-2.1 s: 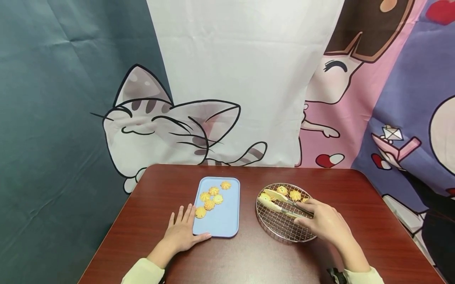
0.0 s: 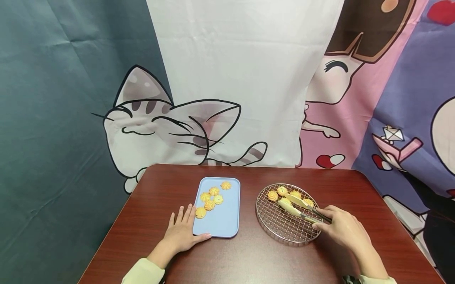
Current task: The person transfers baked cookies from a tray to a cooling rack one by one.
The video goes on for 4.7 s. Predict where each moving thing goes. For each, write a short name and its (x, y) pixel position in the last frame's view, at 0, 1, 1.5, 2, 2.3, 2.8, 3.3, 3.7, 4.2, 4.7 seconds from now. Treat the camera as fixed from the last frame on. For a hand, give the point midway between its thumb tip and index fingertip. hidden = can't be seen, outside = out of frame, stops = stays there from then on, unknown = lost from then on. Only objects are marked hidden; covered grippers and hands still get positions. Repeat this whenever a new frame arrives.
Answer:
metal tongs with pale yellow tips: (304, 211) (303, 211) (302, 211) (296, 208) (288, 206) (276, 205) (261, 204) (253, 204) (245, 204) (241, 203)
right hand: (315, 219) (314, 219) (313, 218) (306, 216) (297, 213) (285, 211) (271, 208) (259, 208) (252, 208) (248, 207)

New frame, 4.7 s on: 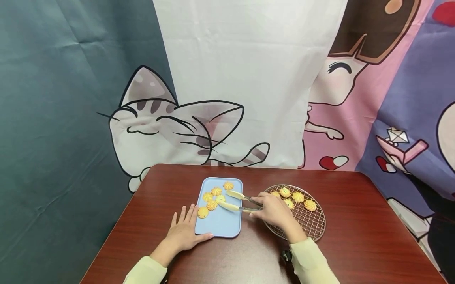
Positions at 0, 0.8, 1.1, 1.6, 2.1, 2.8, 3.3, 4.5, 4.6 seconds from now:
metal tongs with pale yellow tips: (243, 204) (241, 203) (241, 203) (241, 204) (242, 204) (248, 206) (259, 208) (296, 217) (299, 218)
pale yellow swirl cookie: (220, 199) (220, 199) (220, 198) (220, 197) (221, 197) (226, 198) (237, 198) (271, 203) (273, 203)
right hand: (250, 208) (248, 207) (248, 208) (247, 208) (249, 209) (257, 211) (269, 215) (308, 227) (310, 228)

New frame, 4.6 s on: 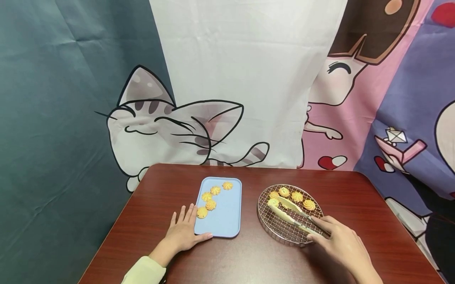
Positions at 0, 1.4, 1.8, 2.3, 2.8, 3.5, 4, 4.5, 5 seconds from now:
metal tongs with pale yellow tips: (299, 218) (324, 226) (324, 227) (324, 228) (320, 229) (299, 223) (287, 220) (276, 216) (268, 215)
pale yellow swirl cookie: (273, 204) (299, 209) stops
right hand: (310, 228) (335, 240) (335, 241) (336, 242) (331, 240) (309, 231) (298, 227) (287, 223) (277, 221)

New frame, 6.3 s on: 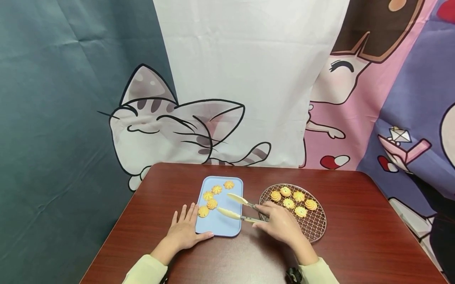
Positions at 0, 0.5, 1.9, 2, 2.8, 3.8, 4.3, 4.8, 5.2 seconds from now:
metal tongs with pale yellow tips: (246, 211) (240, 211) (233, 208) (233, 208) (233, 209) (232, 207) (232, 208) (235, 209) (237, 211)
right hand: (253, 217) (248, 215) (239, 214) (239, 214) (240, 215) (238, 213) (238, 214) (241, 214) (245, 216)

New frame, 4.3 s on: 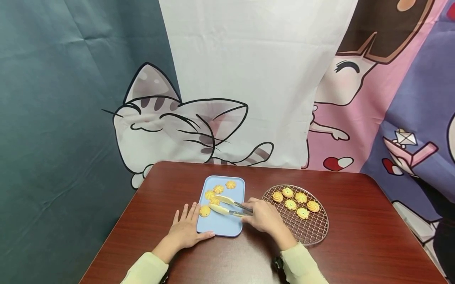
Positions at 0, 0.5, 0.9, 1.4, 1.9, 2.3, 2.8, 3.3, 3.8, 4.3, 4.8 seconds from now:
metal tongs with pale yellow tips: (234, 207) (237, 209) (239, 211) (242, 212) (249, 214) (254, 214) (263, 215) (276, 219) (286, 219) (304, 223) (314, 226)
golden orange swirl cookie: (215, 201) (217, 201) (218, 203) (222, 203) (228, 203) (232, 203) (241, 203) (253, 204) (262, 204) (278, 205) (290, 206)
right hand: (239, 214) (243, 214) (246, 216) (250, 219) (258, 220) (263, 221) (273, 224) (287, 227) (297, 229) (313, 232) (325, 238)

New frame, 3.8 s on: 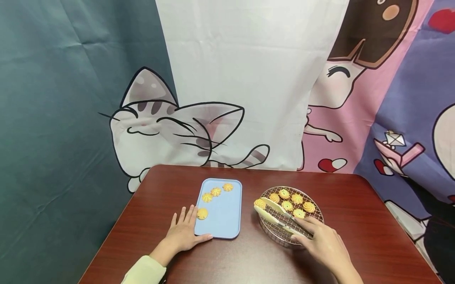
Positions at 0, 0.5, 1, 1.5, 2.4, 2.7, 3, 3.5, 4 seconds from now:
metal tongs with pale yellow tips: (284, 219) (301, 223) (310, 225) (320, 228) (334, 233) (336, 235) stops
golden orange swirl cookie: (259, 204) (275, 205) (287, 206) (296, 209) (309, 213) (312, 215) (313, 217) stops
right hand: (294, 229) (310, 232) (321, 237) (331, 241) (346, 247) (349, 251) stops

